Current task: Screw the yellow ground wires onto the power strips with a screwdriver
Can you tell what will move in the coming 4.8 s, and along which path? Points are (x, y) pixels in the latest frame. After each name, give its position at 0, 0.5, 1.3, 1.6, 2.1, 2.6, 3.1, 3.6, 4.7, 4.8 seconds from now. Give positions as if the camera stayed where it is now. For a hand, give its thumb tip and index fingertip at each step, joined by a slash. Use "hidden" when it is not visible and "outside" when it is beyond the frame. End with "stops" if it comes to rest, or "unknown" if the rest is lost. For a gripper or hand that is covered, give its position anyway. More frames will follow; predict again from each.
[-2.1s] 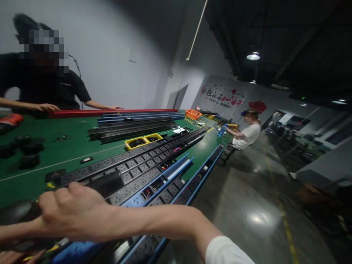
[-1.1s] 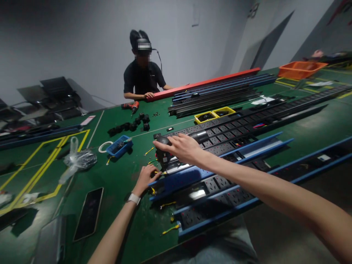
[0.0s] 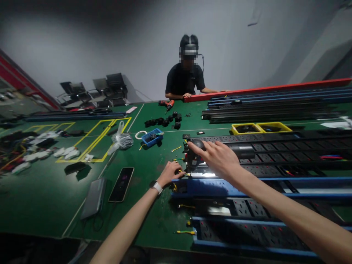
right hand: (207, 153)/(188, 142) (207, 151)/(188, 141) (200, 161)/(189, 138) (208, 155)/(194, 137) (204, 149)/(189, 138) (205, 152)/(187, 142) (207, 151)/(189, 139) (208, 152)/(190, 140) (204, 153)/(187, 141) (203, 154)/(186, 141)

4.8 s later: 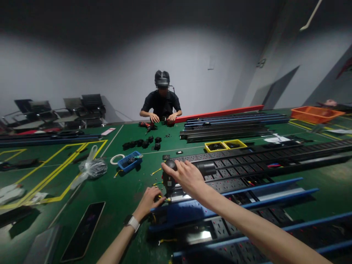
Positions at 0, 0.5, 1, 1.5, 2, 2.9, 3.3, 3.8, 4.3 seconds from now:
left hand: (166, 198)/(161, 200) (165, 196)/(161, 199) (162, 192)/(159, 197) (162, 194)/(159, 198) (160, 195)/(158, 198) stops

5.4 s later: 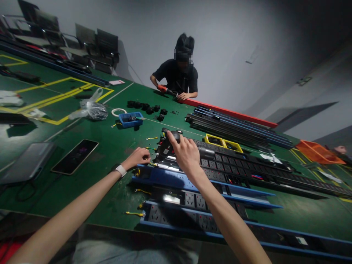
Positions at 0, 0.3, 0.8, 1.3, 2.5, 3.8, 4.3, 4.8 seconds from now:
right hand: (179, 146)/(167, 131) (175, 144)/(161, 130) (174, 143)/(158, 130) (177, 144)/(163, 128) (177, 144)/(161, 127) (180, 146)/(172, 129) (175, 144)/(161, 131) (170, 152)/(160, 129)

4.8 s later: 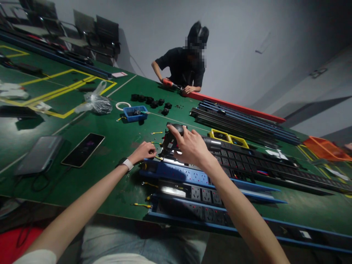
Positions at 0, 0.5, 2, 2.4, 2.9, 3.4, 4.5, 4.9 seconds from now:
black cordless screwdriver: (174, 134) (176, 135) (168, 135) (174, 134) (193, 146) (194, 151) stops
right hand: (178, 148)/(168, 124) (184, 143)/(173, 125) (178, 138)/(159, 128) (182, 140)/(168, 125) (195, 155)/(198, 136) (195, 159)/(206, 139) stops

